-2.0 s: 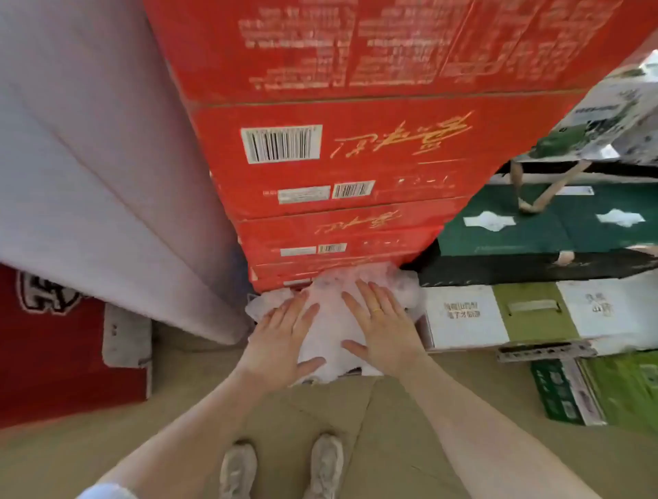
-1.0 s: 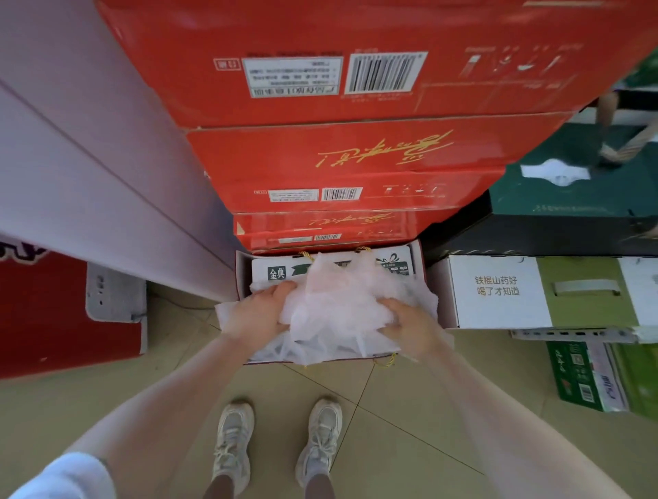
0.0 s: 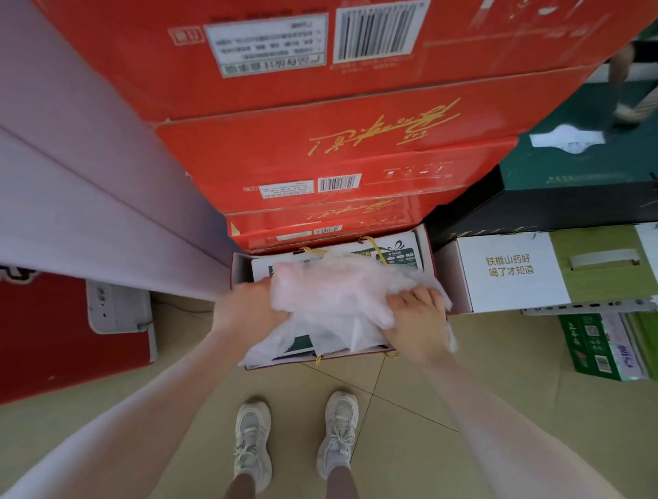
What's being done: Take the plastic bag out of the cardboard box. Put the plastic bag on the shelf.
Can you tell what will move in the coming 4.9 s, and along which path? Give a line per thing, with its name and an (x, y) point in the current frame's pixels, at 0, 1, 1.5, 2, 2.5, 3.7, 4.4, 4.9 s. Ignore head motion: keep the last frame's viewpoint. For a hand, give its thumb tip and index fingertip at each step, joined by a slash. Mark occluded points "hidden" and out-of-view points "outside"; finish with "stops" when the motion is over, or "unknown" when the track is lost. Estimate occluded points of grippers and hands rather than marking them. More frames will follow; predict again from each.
crumpled bunch of translucent plastic bags: (334, 300) (323, 292) (344, 303) (426, 436) outside outside outside hidden
left hand: (288, 298)/(279, 290) (285, 324)/(287, 263) (269, 333)/(268, 281) (277, 378)/(285, 300) outside outside outside outside
right hand: (384, 322)/(393, 313) (347, 340)/(354, 270) (417, 315)/(419, 313) outside outside unknown

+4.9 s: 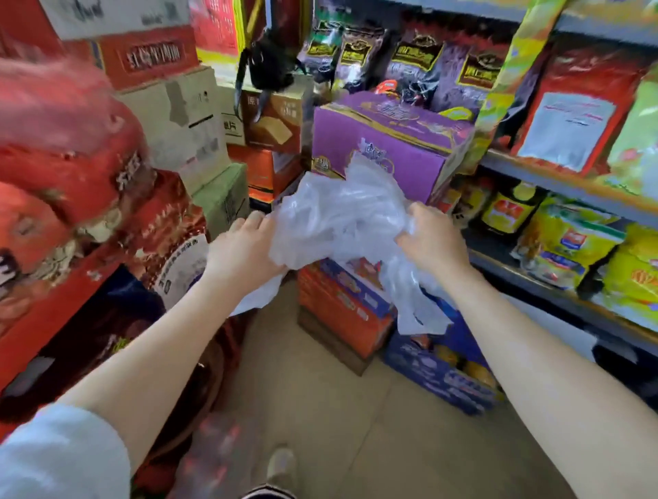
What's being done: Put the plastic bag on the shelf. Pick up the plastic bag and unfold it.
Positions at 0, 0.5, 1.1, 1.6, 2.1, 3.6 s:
crumpled bunch of translucent plastic bags: (344, 224) (386, 52) (399, 49) (405, 60) (394, 83) (379, 62)
left hand: (284, 263)/(270, 226) (360, 79)/(343, 53) (370, 72)/(365, 54) (379, 110)/(385, 98) (389, 89)/(404, 77) (380, 83)/(386, 91)
right hand: (397, 231)/(409, 221) (412, 60)/(425, 64) (418, 54)/(430, 56) (408, 55)/(419, 53) (399, 104)/(397, 104) (446, 107)/(446, 113)

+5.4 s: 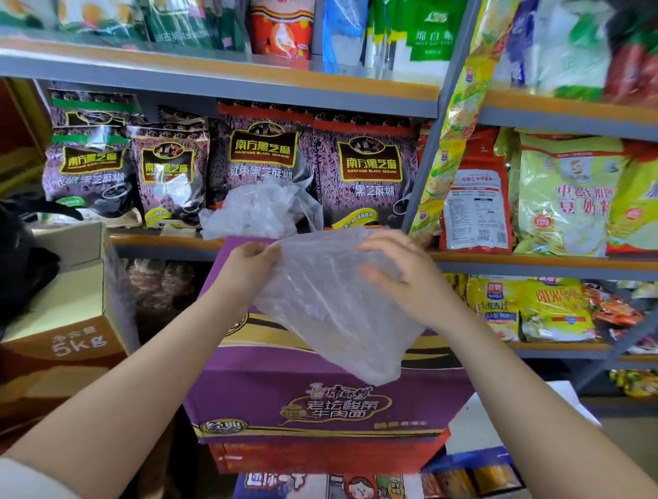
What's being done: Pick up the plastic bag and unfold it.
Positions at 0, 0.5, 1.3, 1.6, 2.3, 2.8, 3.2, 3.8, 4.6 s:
single translucent plastic bag: (339, 300) (379, 310) (364, 373) (342, 383) (346, 359) (348, 375) (351, 369) (323, 392) (334, 383)
left hand: (277, 246)/(279, 260) (363, 271)/(361, 242) (333, 256)/(337, 272) (309, 262)/(312, 272) (309, 280)/(298, 285) (330, 320)/(322, 280) (257, 279)/(245, 261) (303, 289)/(298, 292) (325, 281)/(285, 285)
right hand: (353, 267)/(353, 241) (354, 262)/(343, 257) (381, 273)/(357, 224) (355, 298)/(349, 301) (400, 273)/(384, 269) (329, 255)/(349, 269) (396, 228)/(380, 233) (346, 230)/(362, 263) (355, 287)/(376, 291)

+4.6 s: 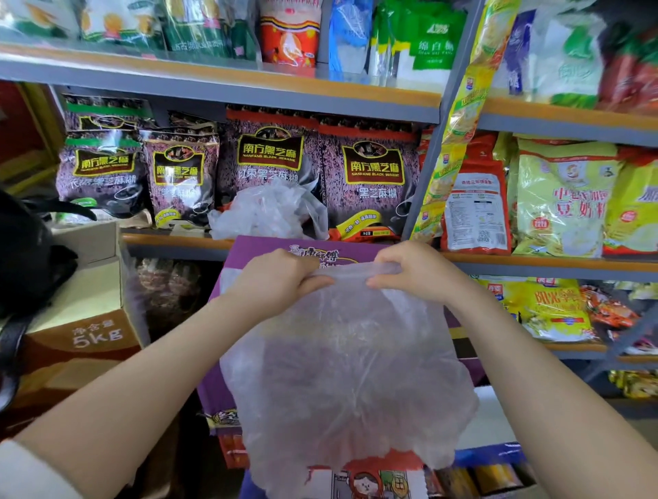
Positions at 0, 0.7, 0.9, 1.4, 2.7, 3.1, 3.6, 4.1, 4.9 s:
single translucent plastic bag: (344, 370) (345, 365) (337, 367) (340, 375) (318, 348) (298, 330) (314, 327) (327, 328) (307, 325)
left hand: (335, 275)/(299, 279) (328, 272)/(313, 278) (374, 255)/(371, 232) (353, 290)/(347, 282) (282, 234)/(275, 247) (308, 239)/(300, 222) (287, 241)/(276, 243) (307, 259)/(321, 253) (299, 222)/(294, 223)
right hand: (364, 281)/(383, 284) (380, 272)/(377, 264) (359, 268)/(370, 245) (360, 282)/(367, 280) (381, 271)/(375, 280) (298, 253)/(312, 246) (332, 247)/(338, 259) (326, 249)/(338, 256) (381, 255)/(375, 251)

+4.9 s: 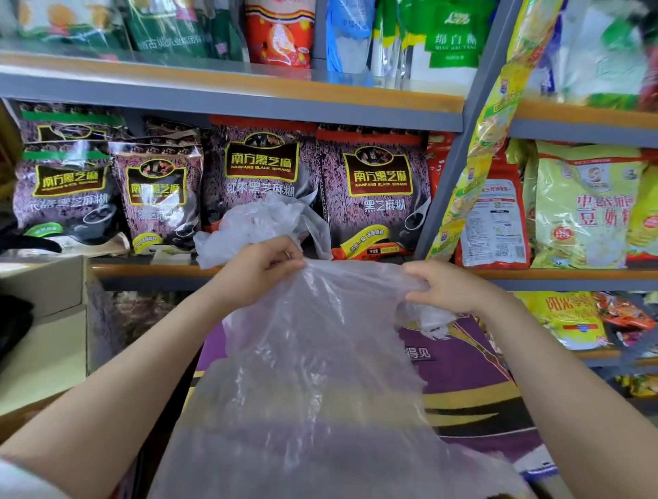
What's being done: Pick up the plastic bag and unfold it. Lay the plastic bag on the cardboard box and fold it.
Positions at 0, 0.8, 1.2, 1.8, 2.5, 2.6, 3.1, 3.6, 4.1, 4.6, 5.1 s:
single translucent plastic bag: (319, 391) (359, 375) (358, 376) (315, 385) (337, 380) (334, 375) (332, 347) (327, 343) (339, 331) (333, 328) (339, 334)
left hand: (304, 262)/(298, 266) (309, 287)/(284, 297) (322, 276)/(291, 285) (287, 280)/(253, 285) (292, 294)/(278, 298) (284, 300)/(265, 301) (318, 288)/(308, 259) (298, 292)/(286, 267) (266, 386)/(263, 374) (235, 377)/(257, 349) (321, 388)/(350, 349)
right hand: (402, 295)/(394, 288) (451, 277)/(461, 292) (326, 273)/(321, 266) (374, 298)/(398, 308) (321, 298)/(335, 303) (326, 294)/(348, 294) (334, 267)/(327, 245) (353, 293)/(359, 275) (330, 360)/(329, 351) (390, 341)/(375, 342) (494, 372)/(433, 337)

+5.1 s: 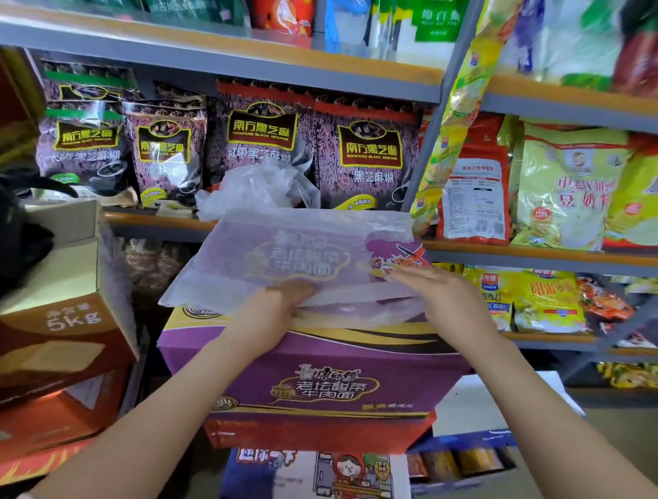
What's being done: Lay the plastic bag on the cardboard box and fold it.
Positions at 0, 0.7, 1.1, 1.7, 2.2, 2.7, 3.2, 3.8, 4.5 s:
single translucent plastic bag: (308, 268) (321, 282) (320, 287) (300, 289) (300, 295) (307, 294) (309, 280) (313, 298) (319, 300)
left hand: (288, 306)/(318, 283) (323, 346)/(289, 277) (292, 305)/(291, 284) (262, 234)/(256, 228) (279, 250)/(275, 217) (279, 249)/(289, 229) (254, 361)/(251, 320) (207, 353)/(217, 346) (229, 283)/(221, 309)
right hand: (439, 307)/(390, 276) (326, 321)/(328, 284) (381, 293)/(385, 279) (303, 237)/(316, 220) (334, 241)/(348, 221) (360, 238)/(380, 223) (306, 343)/(307, 300) (359, 348)/(367, 343) (325, 260)/(337, 272)

